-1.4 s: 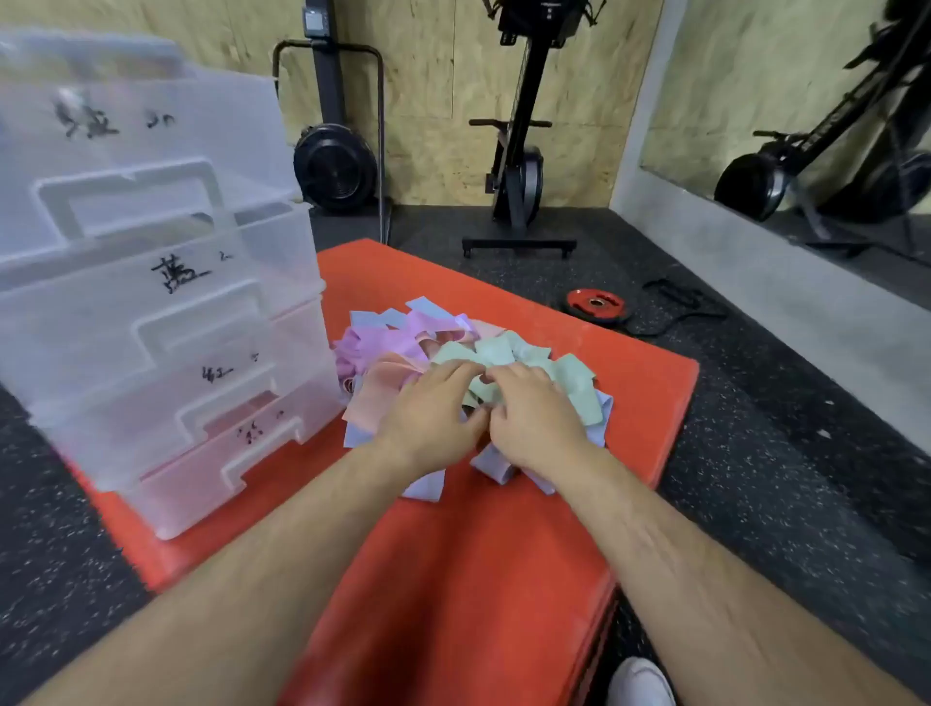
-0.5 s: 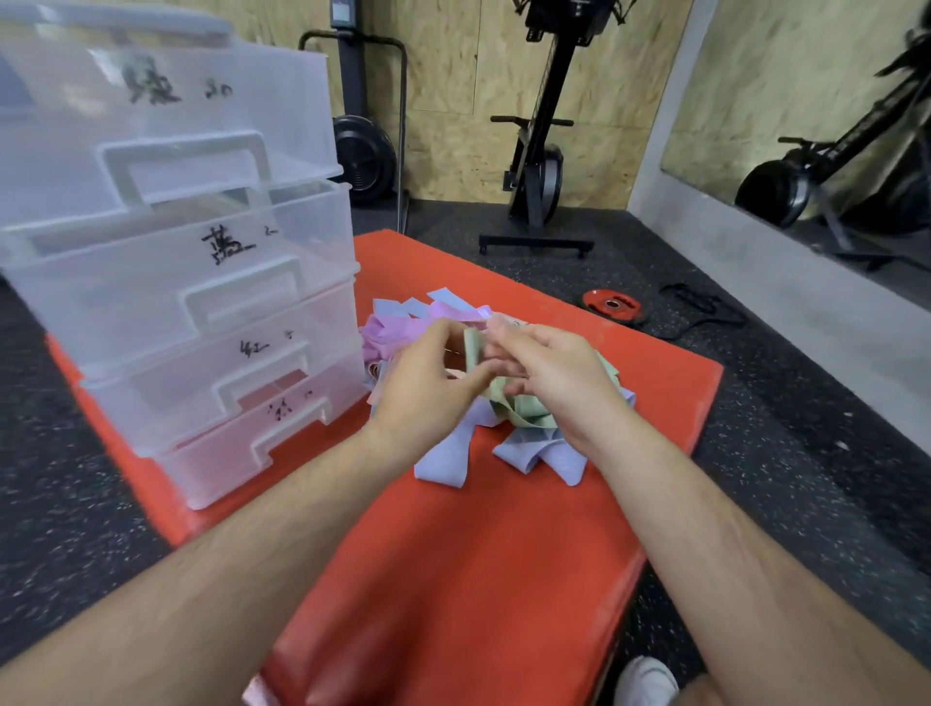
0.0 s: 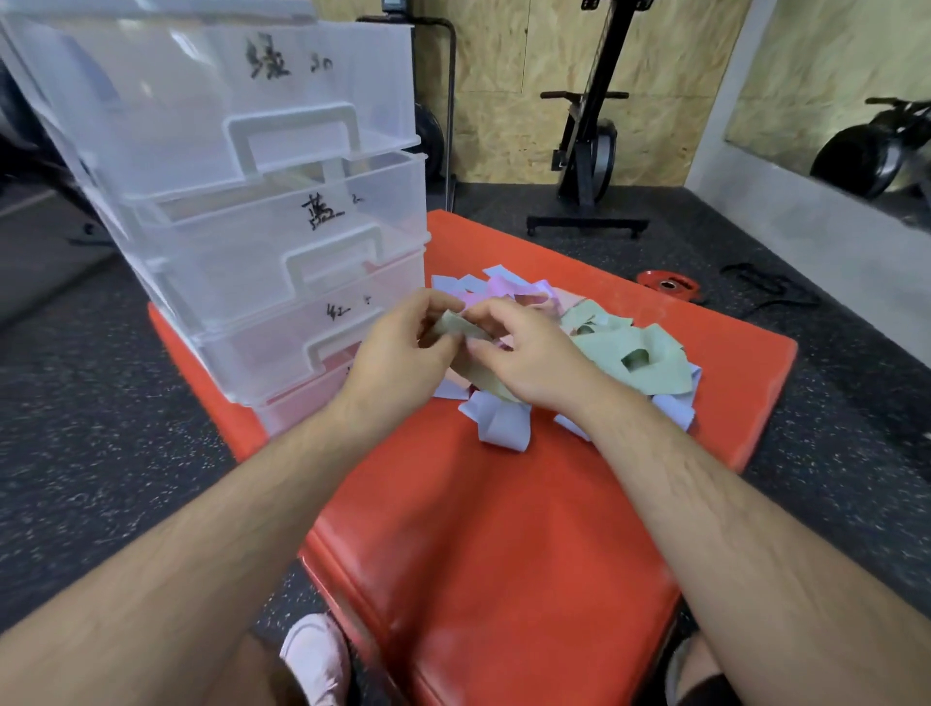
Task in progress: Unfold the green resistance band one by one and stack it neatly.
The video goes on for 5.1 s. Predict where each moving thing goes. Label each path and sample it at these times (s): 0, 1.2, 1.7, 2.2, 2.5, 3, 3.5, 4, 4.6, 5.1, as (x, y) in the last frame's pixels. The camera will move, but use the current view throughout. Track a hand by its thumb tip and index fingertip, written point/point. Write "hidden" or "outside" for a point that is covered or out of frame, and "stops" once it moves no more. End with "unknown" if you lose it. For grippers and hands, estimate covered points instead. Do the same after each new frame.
green resistance band: (477, 360) (516, 497) (530, 492) (530, 492) (530, 492) (530, 492) (530, 492) (530, 492) (530, 492) hidden
green resistance band: hidden hidden hidden (601, 356) (601, 357) (565, 336) (488, 346) (480, 354) (519, 402) (514, 490)
left hand: (449, 336)/(464, 313) (407, 477)/(392, 459) (470, 415)/(471, 411) (597, 388)/(585, 382) (579, 381)/(579, 365) (573, 314)/(576, 326) (454, 342)/(482, 322) (406, 329)/(426, 313) (391, 392)/(400, 377) (390, 479)/(393, 464)
right hand: (469, 342)/(457, 326) (636, 494)/(628, 488) (605, 421)/(605, 421) (604, 395)/(599, 392) (620, 366)/(608, 351) (587, 331)/(572, 324) (488, 349)/(480, 321) (534, 379)/(544, 373) (642, 402)/(638, 386) (632, 485)/(629, 468)

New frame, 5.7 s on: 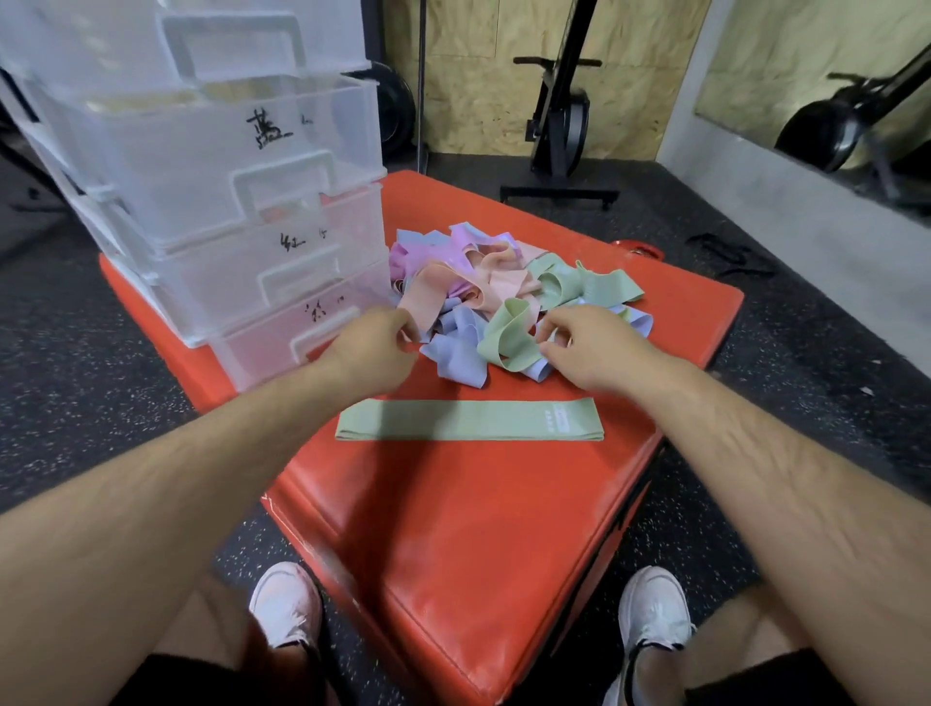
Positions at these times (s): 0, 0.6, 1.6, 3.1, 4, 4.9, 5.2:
green resistance band: (509, 335) (525, 327) (493, 338) (450, 278) (471, 423) (545, 416) (545, 416)
left hand: (406, 349)/(412, 343) (501, 294)/(510, 283) (467, 230)/(469, 227) (330, 220)/(327, 229) (365, 408)/(342, 398) (533, 439)/(536, 402) (536, 435)/(542, 407)
right hand: (547, 342)/(542, 345) (517, 290)/(518, 291) (491, 236)/(485, 242) (548, 337)/(547, 329) (594, 414)/(586, 388) (555, 335)/(557, 316) (588, 389)/(572, 389)

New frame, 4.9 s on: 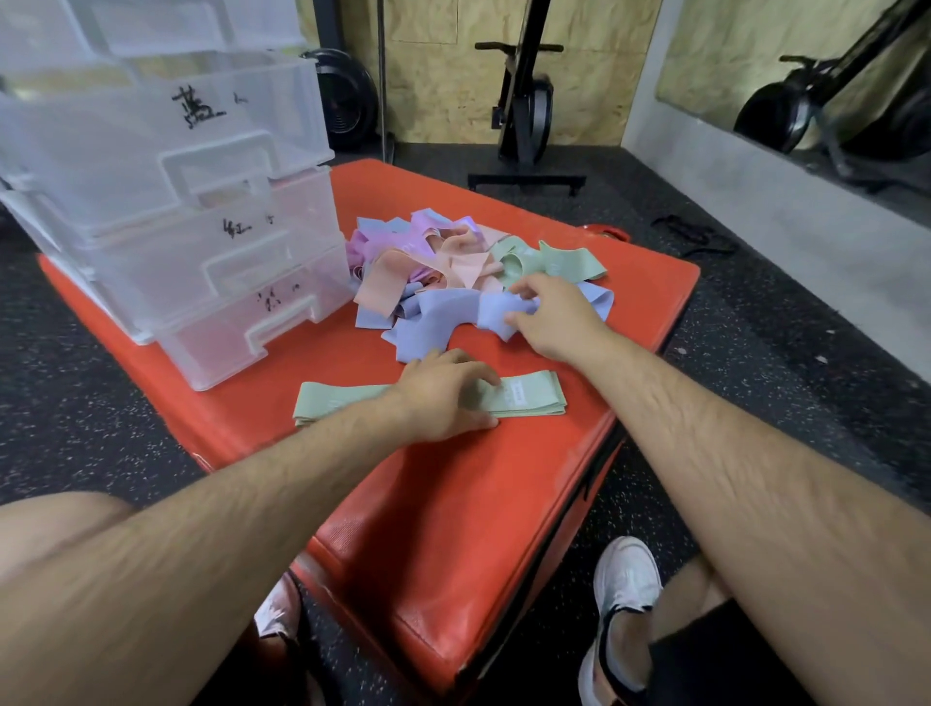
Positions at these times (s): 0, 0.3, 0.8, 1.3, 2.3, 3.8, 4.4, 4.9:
green resistance band: (567, 263) (567, 263) (567, 263) (584, 262) (471, 253) (444, 400) (439, 390) (439, 390)
left hand: (496, 418)/(498, 382) (498, 414)/(504, 386) (516, 327)/(519, 297) (538, 277)/(558, 254) (431, 221)/(440, 219) (386, 420)/(395, 384) (435, 379)/(435, 356) (514, 291)/(522, 270)
right hand: (514, 315)/(517, 296) (548, 366)/(533, 367) (559, 317)/(529, 296) (582, 310)/(567, 287) (507, 285)/(515, 281) (527, 422)/(512, 377) (501, 380)/(494, 349) (535, 293)/(515, 272)

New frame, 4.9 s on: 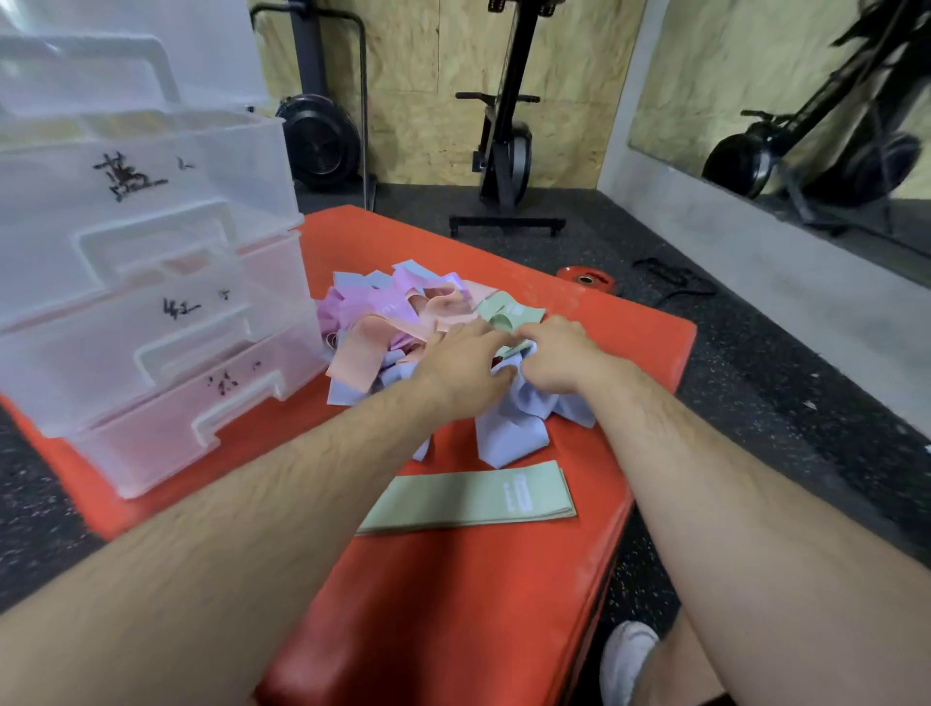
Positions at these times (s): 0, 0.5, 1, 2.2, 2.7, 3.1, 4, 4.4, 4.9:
green resistance band: (506, 311) (505, 317) (473, 271) (451, 296) (440, 326) (429, 361) (418, 495) (433, 497) (429, 501)
left hand: (508, 364)/(516, 338) (462, 363)/(474, 340) (465, 260)/(442, 219) (393, 237)/(418, 304) (418, 302)/(402, 311) (300, 317)/(299, 323) (305, 498)/(312, 466) (347, 540)/(368, 487) (457, 455)/(453, 403)
right hand: (531, 363)/(508, 338) (525, 338)/(509, 309) (527, 267)/(487, 212) (450, 281)/(450, 293) (438, 336)/(448, 331) (523, 398)/(526, 381) (530, 490)/(529, 475) (532, 523)/(513, 469) (499, 411)/(498, 397)

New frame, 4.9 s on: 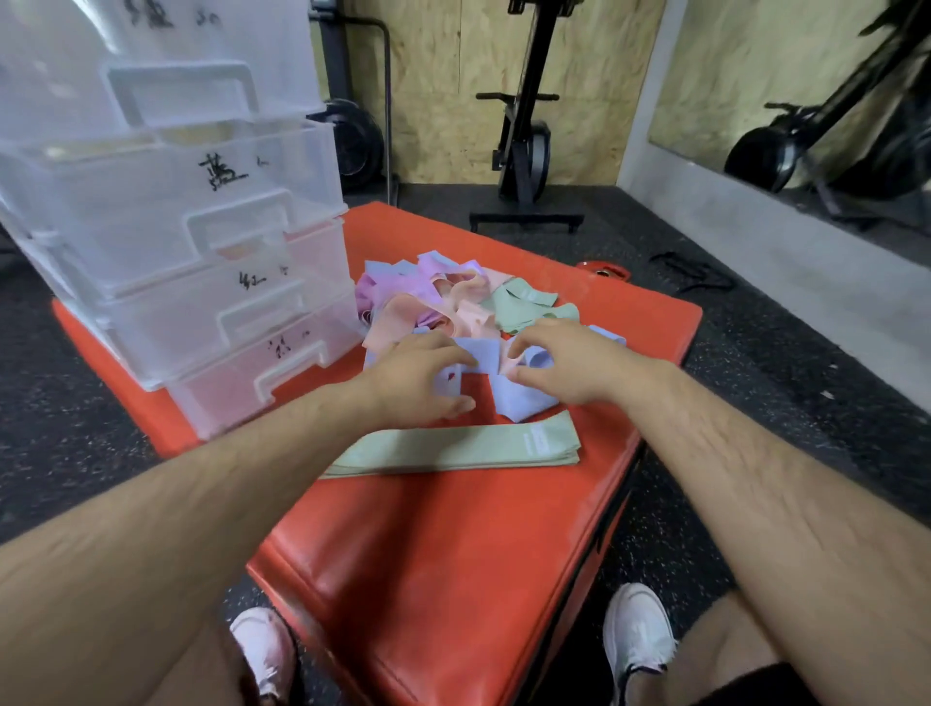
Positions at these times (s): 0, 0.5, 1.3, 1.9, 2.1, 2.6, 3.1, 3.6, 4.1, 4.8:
green resistance band: (519, 306) (519, 306) (516, 268) (496, 274) (455, 291) (433, 308) (425, 295) (443, 406) (441, 447) (452, 450)
left hand: (476, 405)/(472, 366) (509, 344)/(510, 321) (480, 330)/(483, 306) (480, 259)/(484, 266) (459, 244)/(472, 266) (412, 284)/(419, 290) (328, 262)/(334, 266) (316, 397)/(310, 384) (326, 441)/(333, 423) (382, 476)/(388, 437)
right hand: (512, 372)/(511, 361) (525, 342)/(522, 339) (547, 259)/(532, 255) (513, 260)/(495, 242) (467, 282)/(461, 245) (428, 298)/(436, 304) (506, 327)/(510, 325) (557, 395)/(547, 381) (552, 431)/(539, 427) (523, 462)/(515, 424)

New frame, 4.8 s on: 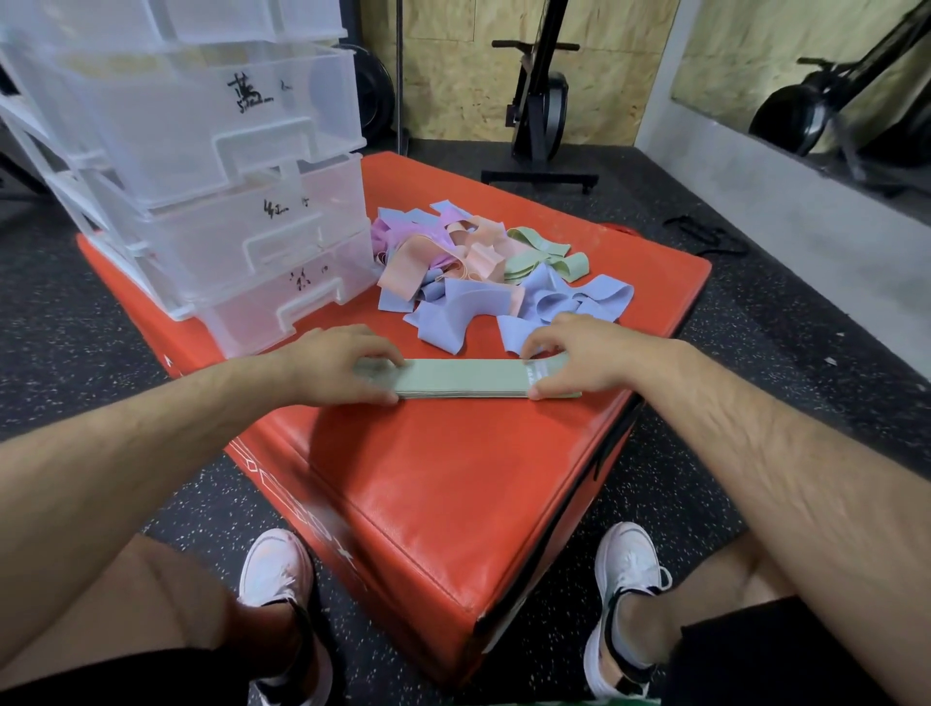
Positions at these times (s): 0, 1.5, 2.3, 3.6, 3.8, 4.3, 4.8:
green resistance band: (527, 258) (555, 183) (468, 202) (456, 376) (452, 378) (479, 367) (479, 367)
left hand: (398, 398)/(403, 367) (492, 263)/(493, 249) (447, 181)/(447, 193) (356, 375)/(348, 353) (392, 389)/(396, 358) (449, 340)/(454, 308) (527, 275)/(536, 246)
right hand: (528, 392)/(522, 360) (564, 169)/(564, 145) (503, 212)/(490, 143) (572, 369)/(553, 355) (538, 394)/(523, 368) (505, 335)/(492, 316) (573, 264)/(560, 271)

